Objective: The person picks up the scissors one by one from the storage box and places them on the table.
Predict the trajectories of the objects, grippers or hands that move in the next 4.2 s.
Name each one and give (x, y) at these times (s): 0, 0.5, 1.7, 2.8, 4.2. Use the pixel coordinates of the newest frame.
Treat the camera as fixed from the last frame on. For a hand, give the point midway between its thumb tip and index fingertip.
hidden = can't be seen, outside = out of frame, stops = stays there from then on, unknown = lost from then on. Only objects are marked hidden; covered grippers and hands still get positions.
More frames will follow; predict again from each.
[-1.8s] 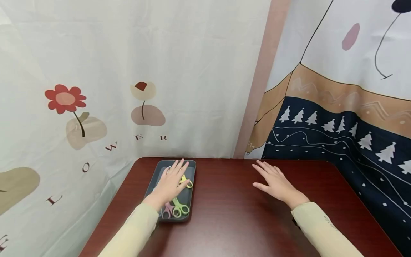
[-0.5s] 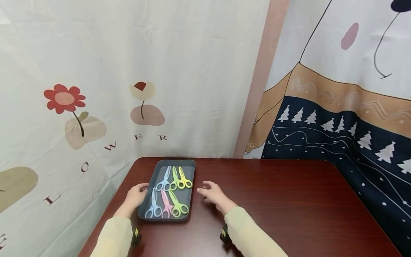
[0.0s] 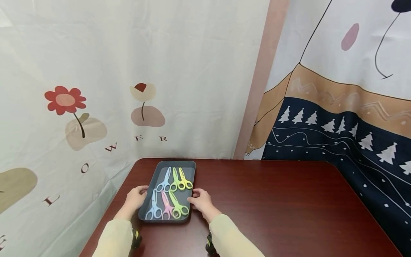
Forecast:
dark gray storage tray: (169, 191) (169, 191) (174, 190) (183, 191) (197, 191)
yellow scissors: (184, 181) (184, 180) (188, 180) (195, 179) (209, 180)
light green scissors: (176, 181) (176, 181) (181, 180) (188, 180) (201, 181)
left hand: (140, 191) (140, 191) (145, 191) (154, 191) (168, 191)
right hand: (184, 196) (184, 197) (190, 196) (199, 195) (213, 197)

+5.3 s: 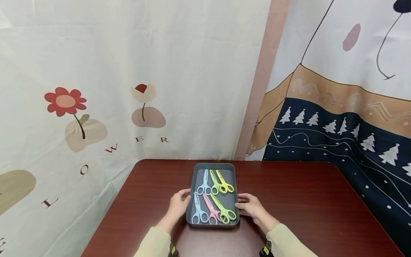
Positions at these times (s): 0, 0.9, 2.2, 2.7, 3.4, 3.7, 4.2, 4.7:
dark gray storage tray: (214, 194) (220, 195) (229, 195) (231, 195) (233, 195) stops
yellow scissors: (224, 183) (230, 183) (237, 184) (239, 184) (241, 183) stops
light green scissors: (216, 183) (222, 184) (229, 184) (231, 185) (232, 184) stops
left hand: (185, 193) (192, 194) (200, 194) (201, 195) (203, 195) stops
right hand: (231, 201) (238, 202) (246, 202) (248, 202) (251, 202) stops

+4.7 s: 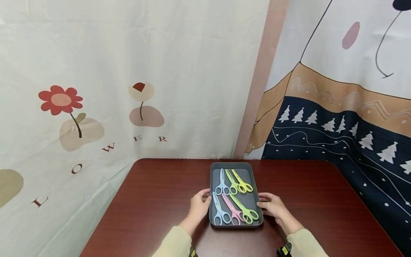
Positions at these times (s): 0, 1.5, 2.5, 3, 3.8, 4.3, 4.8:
yellow scissors: (242, 183) (239, 179) (240, 181) (240, 181) (243, 176) (249, 171) (259, 169)
right hand: (252, 200) (230, 179) (236, 190) (234, 188) (236, 182) (244, 177) (254, 175)

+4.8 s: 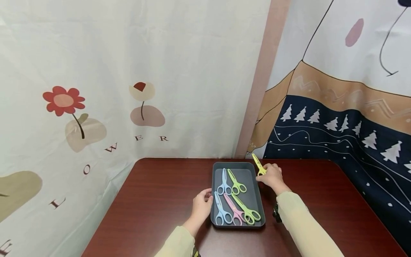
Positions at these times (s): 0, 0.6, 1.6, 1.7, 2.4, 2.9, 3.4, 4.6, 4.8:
yellow scissors: (261, 168) (270, 176) (271, 179) (272, 179) (272, 181) (272, 181) stops
right hand: (255, 174) (265, 183) (267, 187) (267, 187) (268, 187) (268, 187) (268, 187) (249, 170) (241, 169)

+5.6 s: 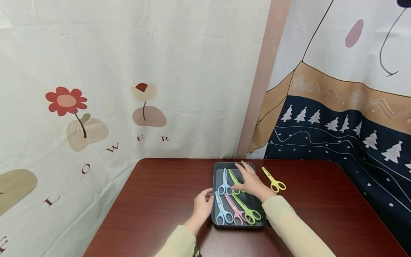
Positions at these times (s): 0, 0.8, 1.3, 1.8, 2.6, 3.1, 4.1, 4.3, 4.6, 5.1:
light green scissors: (236, 181) (236, 181) (237, 183) (236, 183) (238, 184) (239, 182) (243, 178) (246, 177) (249, 175) (255, 173)
right hand: (228, 176) (230, 183) (231, 187) (230, 189) (234, 192) (235, 191) (238, 184) (240, 183) (244, 180) (249, 178)

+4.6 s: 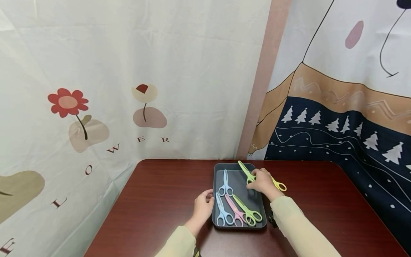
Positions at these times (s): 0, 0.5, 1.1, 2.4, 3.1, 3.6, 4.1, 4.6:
light green scissors: (249, 176) (255, 174) (263, 173) (293, 178) (297, 182) stops
right hand: (244, 181) (250, 179) (258, 179) (289, 185) (294, 188) stops

